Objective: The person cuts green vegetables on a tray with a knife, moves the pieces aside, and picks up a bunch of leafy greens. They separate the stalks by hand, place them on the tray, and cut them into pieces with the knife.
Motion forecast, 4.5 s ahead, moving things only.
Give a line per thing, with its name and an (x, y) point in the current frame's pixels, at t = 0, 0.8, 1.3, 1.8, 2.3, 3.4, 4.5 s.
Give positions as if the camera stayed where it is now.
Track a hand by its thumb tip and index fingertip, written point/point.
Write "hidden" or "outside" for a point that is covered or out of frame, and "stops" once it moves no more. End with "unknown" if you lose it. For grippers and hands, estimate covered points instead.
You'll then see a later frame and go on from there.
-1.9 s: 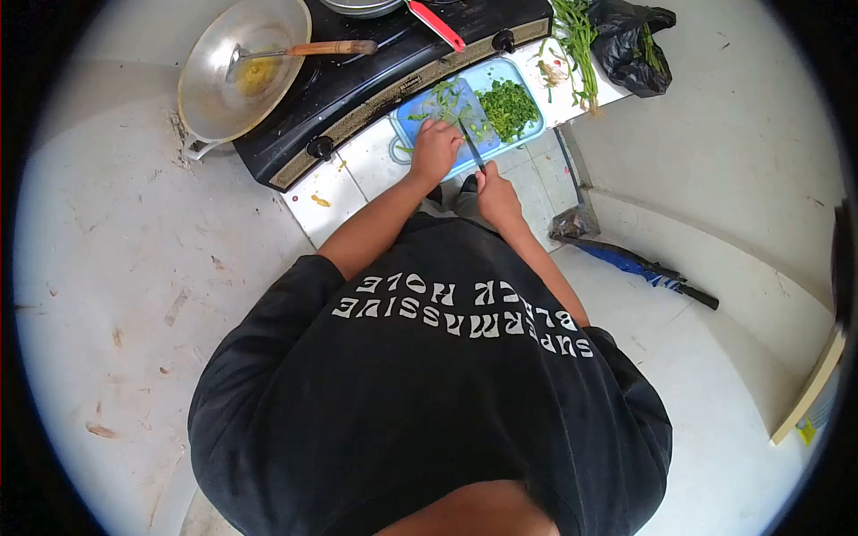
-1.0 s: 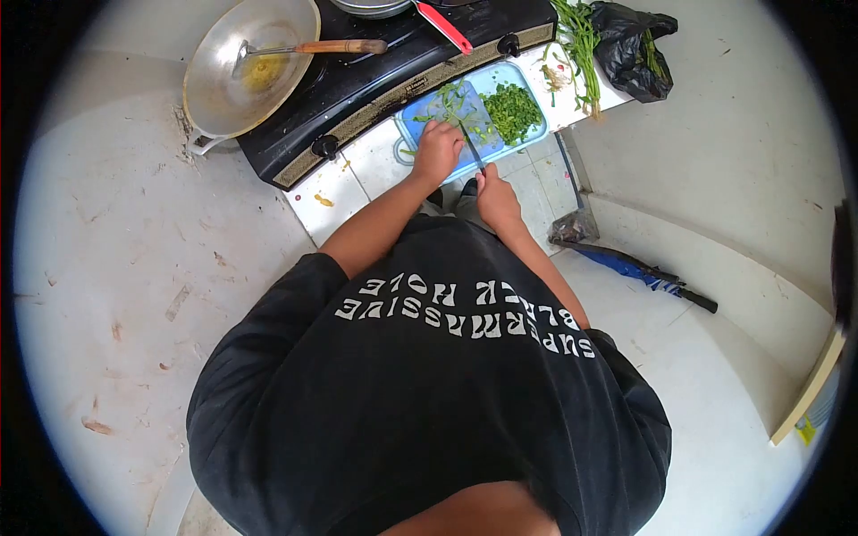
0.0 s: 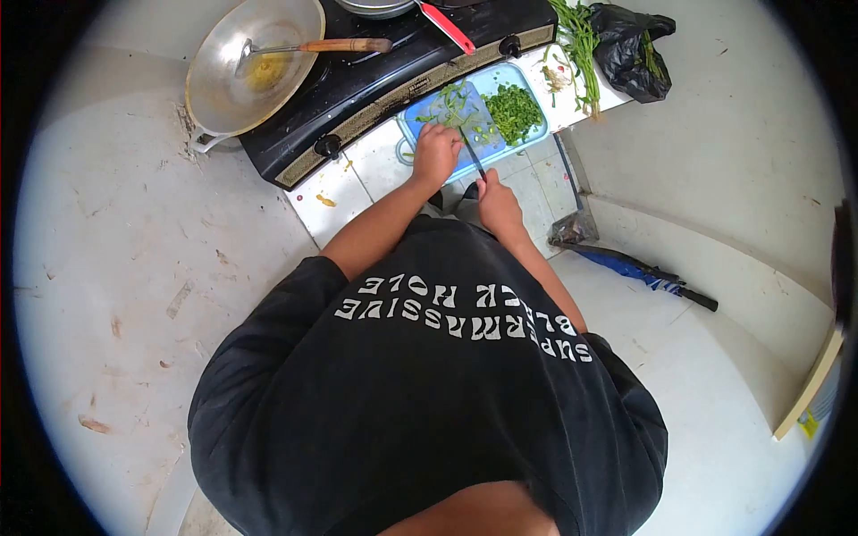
kitchen knife with dark red handle: (480, 167) (482, 171) (485, 169) (481, 171) (489, 169) (502, 167) (498, 165)
left hand: (461, 144)/(458, 140) (465, 149)/(464, 146) (462, 148)/(460, 145) (462, 149)/(461, 147) (462, 154)/(460, 152) (468, 147)/(468, 142) (472, 144)/(476, 139)
right hand: (480, 180)/(488, 181) (485, 187)/(492, 189) (486, 185)/(492, 187) (483, 188)/(490, 189) (488, 184)/(496, 186) (505, 181)/(510, 178) (499, 180)/(506, 179)

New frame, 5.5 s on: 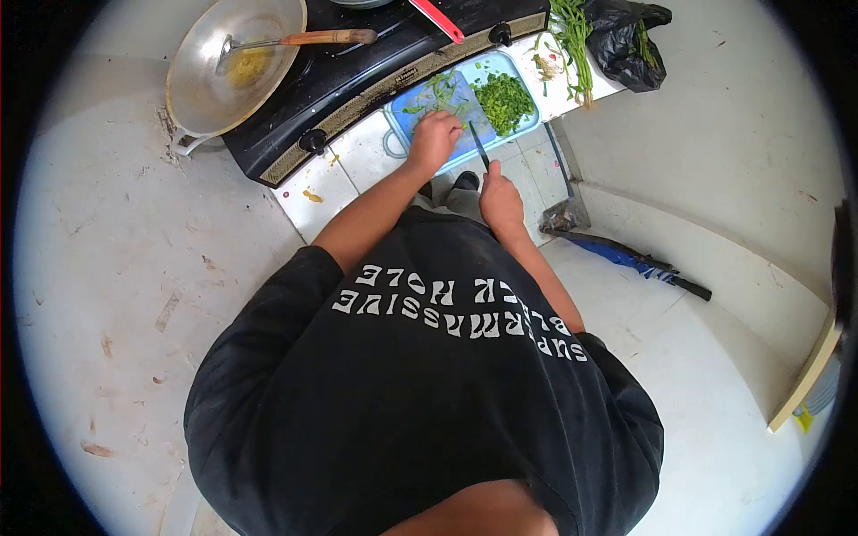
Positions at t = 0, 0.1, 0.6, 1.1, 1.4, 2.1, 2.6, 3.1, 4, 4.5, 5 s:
kitchen knife with dark red handle: (485, 161) (484, 150) (476, 150) (477, 151) (482, 158) (474, 155) (475, 154) (470, 152) (477, 159) (467, 154) (468, 158)
right hand: (486, 177)/(494, 174) (486, 169)/(492, 165) (480, 168)/(485, 163) (482, 170)/(485, 165) (484, 173)/(489, 171) (478, 172)/(485, 169) (477, 170)/(484, 167) (473, 167)/(480, 165) (477, 174)/(484, 171) (470, 170)/(476, 167) (470, 172)/(477, 169)

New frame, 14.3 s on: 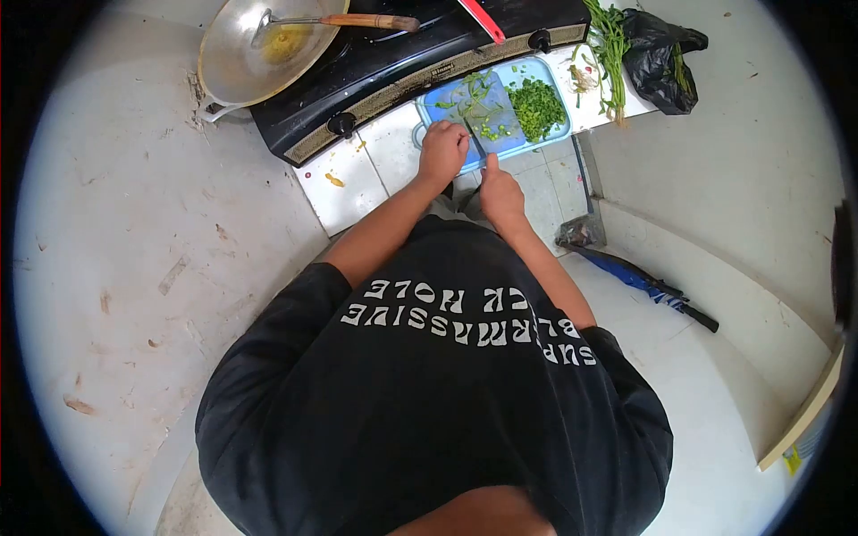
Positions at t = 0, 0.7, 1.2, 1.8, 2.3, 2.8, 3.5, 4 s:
kitchen knife with dark red handle: (483, 154) (482, 155) (485, 159) (494, 164) (483, 162) (490, 168) (505, 157) (535, 156)
small bunch of green stalks: (468, 135) (467, 134) (470, 136) (466, 139) (463, 142) (471, 94) stops
left hand: (466, 139)/(464, 135) (464, 137)/(463, 135) (466, 139)/(464, 138) (466, 142)/(464, 140) (463, 154)/(466, 145) (461, 160)/(465, 145) (431, 150)/(430, 135) (486, 123)/(491, 104)
right hand: (484, 172)/(491, 168) (483, 172)/(491, 169) (486, 177)/(493, 173) (493, 180)/(500, 177) (482, 180)/(489, 177) (487, 183)/(495, 179) (505, 172)/(510, 164) (537, 170)/(539, 163)

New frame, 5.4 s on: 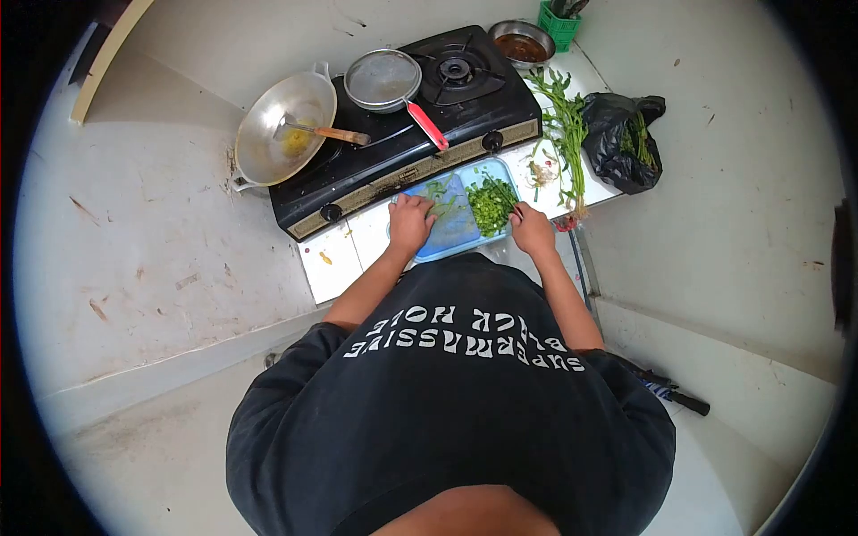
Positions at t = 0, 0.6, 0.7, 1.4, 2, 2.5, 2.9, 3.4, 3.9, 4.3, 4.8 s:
small bunch of green stalks: (438, 198) (440, 201) (440, 202) (442, 205) (451, 214) (448, 212) (454, 211) (446, 211) (447, 212) (447, 212) (442, 225)
left hand: (434, 218)/(431, 206) (431, 221)/(432, 214) (431, 219)/(433, 209) (433, 226)/(433, 205) (443, 227)/(447, 205) (430, 227)/(429, 206) (439, 216)/(440, 207) (427, 216)/(431, 209) (433, 220)/(432, 214) (434, 220)/(434, 214) (422, 236)/(424, 223)
right hand: (513, 215)/(516, 211) (517, 205)/(515, 193) (517, 204)/(514, 192) (509, 212)/(510, 192) (463, 224)/(456, 213) (468, 217)/(468, 213) (466, 221)/(465, 208) (457, 218)/(456, 210) (454, 218)/(453, 214) (453, 219)/(453, 214) (451, 233)/(452, 230)

